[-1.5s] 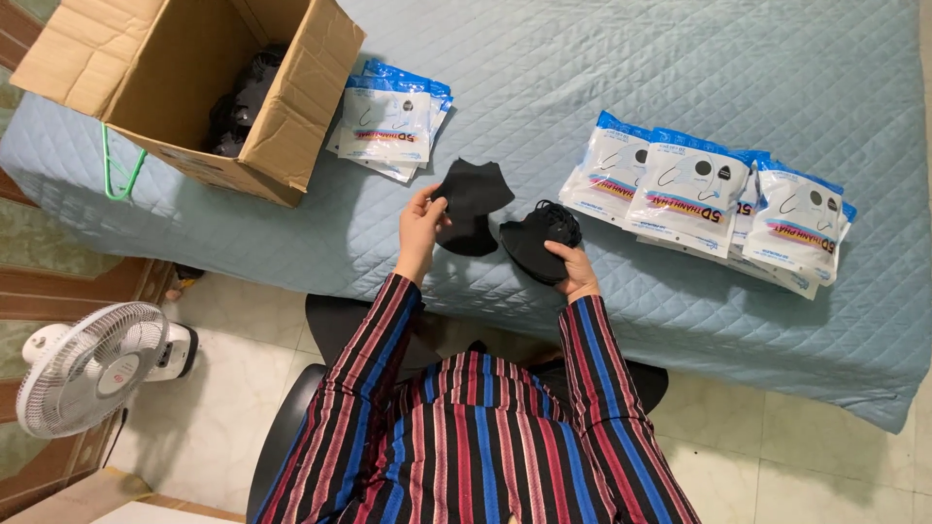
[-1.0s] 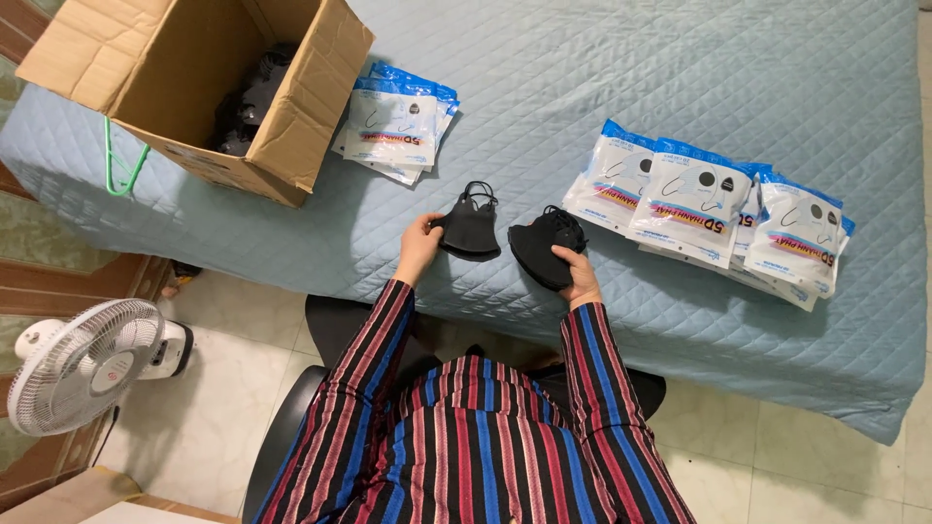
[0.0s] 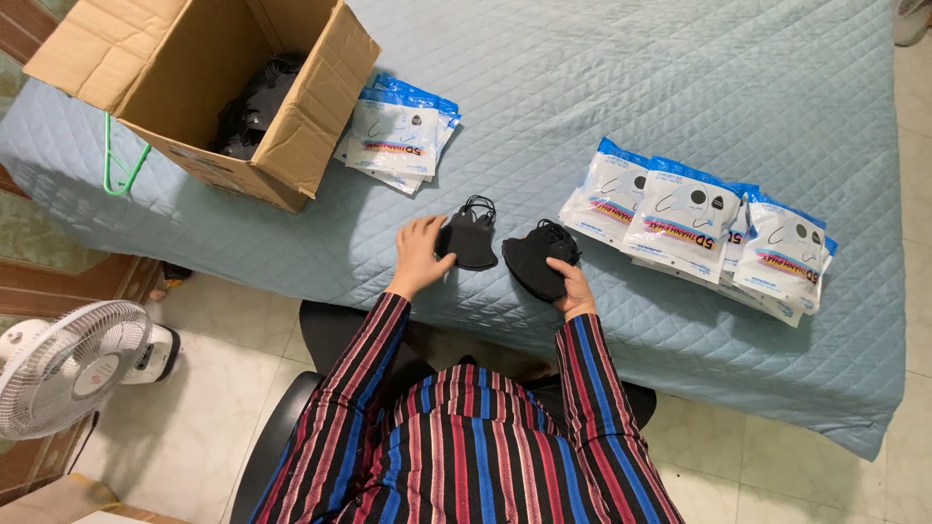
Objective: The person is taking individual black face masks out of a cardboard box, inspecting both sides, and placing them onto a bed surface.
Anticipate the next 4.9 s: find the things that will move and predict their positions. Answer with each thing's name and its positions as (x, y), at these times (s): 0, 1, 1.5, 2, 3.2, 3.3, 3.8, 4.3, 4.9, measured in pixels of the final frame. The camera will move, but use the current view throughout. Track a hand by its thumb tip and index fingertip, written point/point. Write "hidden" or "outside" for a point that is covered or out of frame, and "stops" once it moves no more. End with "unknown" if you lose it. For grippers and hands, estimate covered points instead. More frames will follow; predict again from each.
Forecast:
left hand: (454, 255)/(445, 216) (470, 260)/(452, 215) (469, 261)/(452, 216) (470, 261)/(452, 216) (472, 262)/(453, 217) (472, 263)/(452, 216) (473, 253)/(454, 203) (488, 245)/(480, 212) (516, 277)/(512, 247)

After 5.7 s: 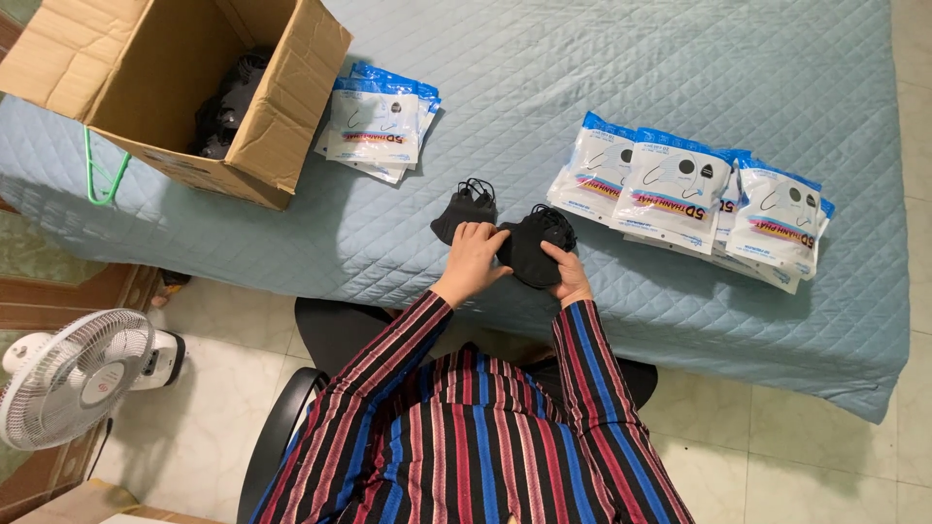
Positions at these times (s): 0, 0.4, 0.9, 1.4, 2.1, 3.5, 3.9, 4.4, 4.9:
black face mask: hidden hidden hidden hidden (525, 243) (468, 221) (470, 222) (467, 214) (467, 214)
left hand: (507, 271)/(506, 233) (506, 271)/(505, 235) (513, 275)/(505, 236) (513, 271)/(505, 236) (502, 245)/(506, 229) (450, 224)/(441, 213) (451, 226)/(443, 213) (452, 222)/(442, 208) (503, 250)/(497, 229)

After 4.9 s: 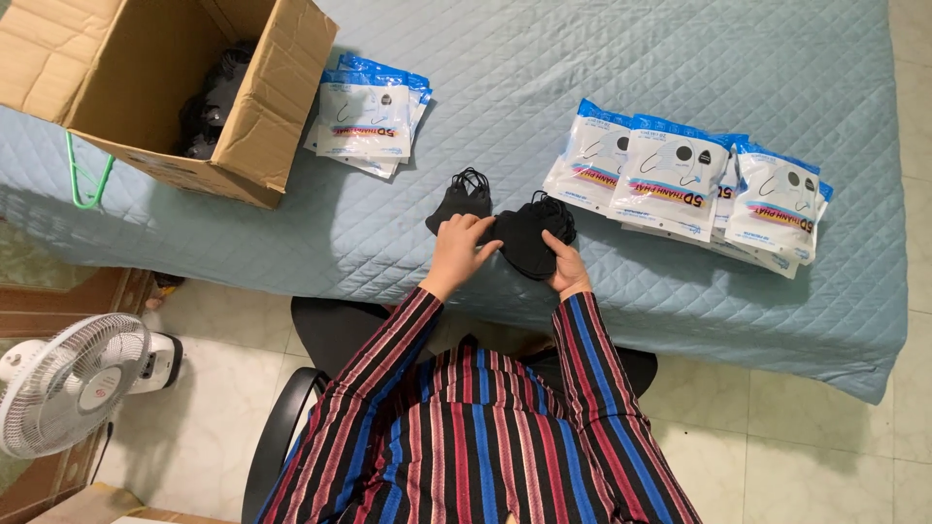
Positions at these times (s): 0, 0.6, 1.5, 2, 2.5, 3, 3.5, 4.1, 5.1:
black face mask: hidden hidden (500, 209) (462, 208) stops
left hand: (500, 242)/(493, 222) (497, 246)/(484, 230) (476, 216)/(476, 205) (439, 219)/(441, 201) (445, 222)/(431, 197) (458, 246)/(435, 190) (458, 244)/(434, 190) (460, 244)/(436, 193) (460, 245)/(438, 196)

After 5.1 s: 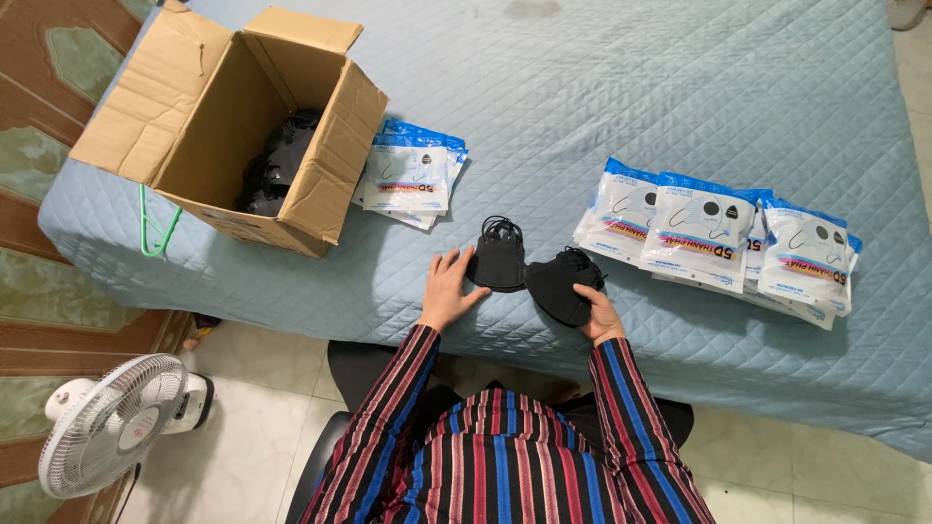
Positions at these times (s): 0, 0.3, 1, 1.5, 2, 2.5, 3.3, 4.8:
stack of black face masks: (562, 285) (562, 286) (565, 275) (562, 273) (556, 274) (558, 277) (564, 270) (531, 285)
black face mask: hidden hidden hidden hidden hidden (549, 266) (488, 246) (493, 251)
left hand: (491, 291)/(471, 244) (490, 290)/(471, 244) (491, 291)/(470, 242) (525, 287)/(519, 254) (536, 290)/(522, 257) (528, 279)/(526, 275) (459, 254)/(462, 242) (493, 288)/(469, 234)
right hand: (574, 286)/(566, 272) (573, 286)/(566, 271) (582, 266)/(555, 262) (574, 271)/(555, 261) (568, 277)/(556, 269) (566, 277)/(555, 269) (572, 272)/(560, 262) (537, 288)/(530, 275)

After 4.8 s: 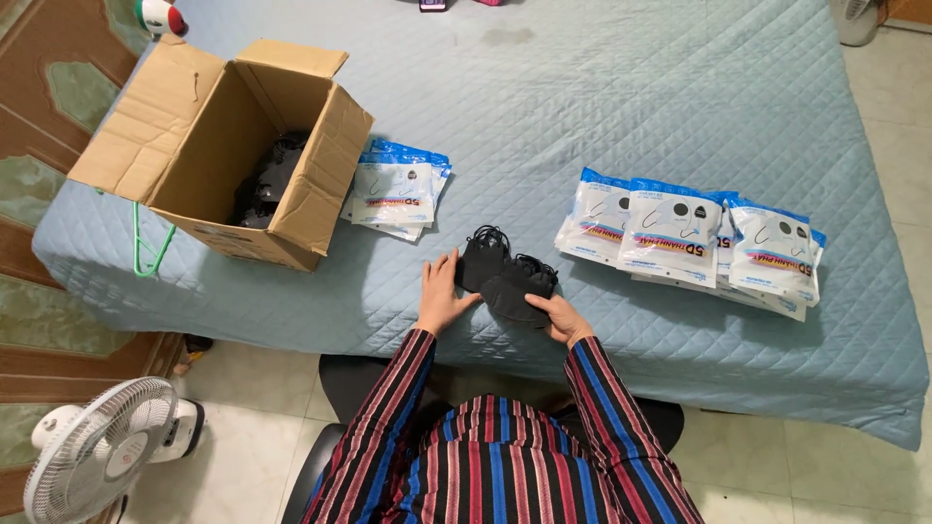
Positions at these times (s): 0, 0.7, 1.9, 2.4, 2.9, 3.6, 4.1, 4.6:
stack of black face masks: (518, 293) (522, 291) (546, 283) stops
black face mask: hidden hidden hidden hidden hidden hidden (537, 279) (497, 241)
left hand: (482, 297)/(456, 246) (484, 298)/(456, 248) (487, 297)/(454, 249) (477, 281)/(449, 245) (523, 290)/(509, 258) (516, 292)/(511, 270) (510, 286)/(510, 278) (462, 252)/(465, 240)
right hand: (524, 295)/(517, 284) (527, 297)/(521, 286) (559, 283)/(542, 281) (554, 288)/(542, 279) (551, 296)/(544, 278) (549, 297)/(544, 276) (549, 294)/(543, 276) (555, 286)/(543, 279)

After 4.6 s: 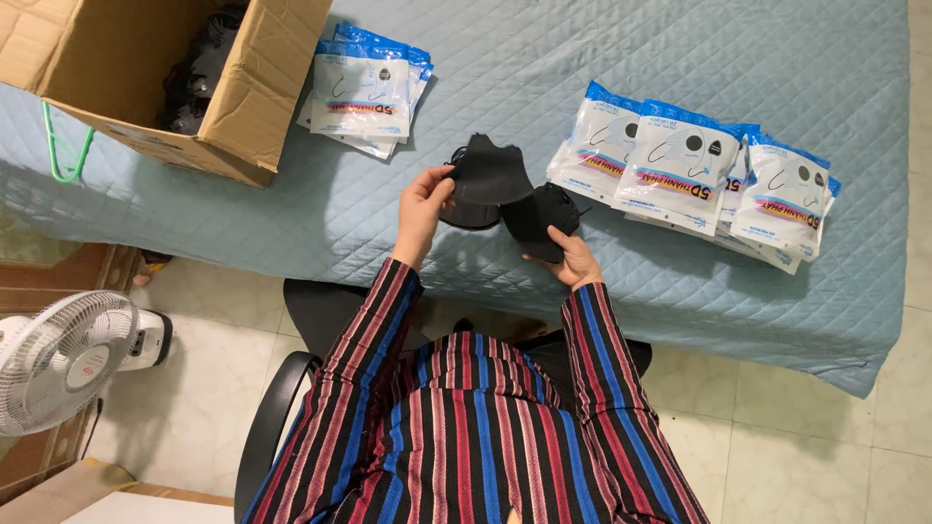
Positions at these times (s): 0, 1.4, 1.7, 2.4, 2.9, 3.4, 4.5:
black face mask: (489, 173) (463, 196) stops
left hand: (449, 183)/(452, 170) (470, 231)/(440, 170) (469, 230)/(441, 171) (469, 229)/(442, 172) (469, 229)/(442, 172) (469, 229)/(442, 173) (508, 227)/(498, 206)

